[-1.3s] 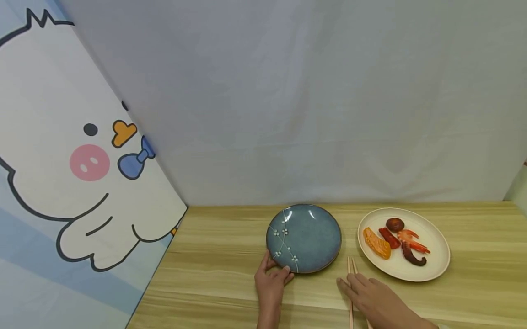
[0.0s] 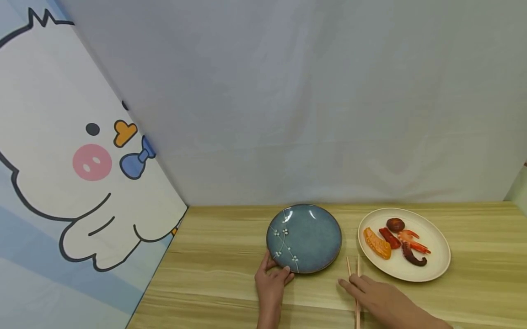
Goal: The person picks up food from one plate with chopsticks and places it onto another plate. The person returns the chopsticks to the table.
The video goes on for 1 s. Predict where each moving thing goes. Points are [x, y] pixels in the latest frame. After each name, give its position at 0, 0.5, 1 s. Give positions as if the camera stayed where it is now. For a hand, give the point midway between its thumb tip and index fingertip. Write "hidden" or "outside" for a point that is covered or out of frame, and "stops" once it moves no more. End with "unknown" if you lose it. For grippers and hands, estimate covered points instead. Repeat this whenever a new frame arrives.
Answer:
right hand: [336, 295] [343, 306] unknown

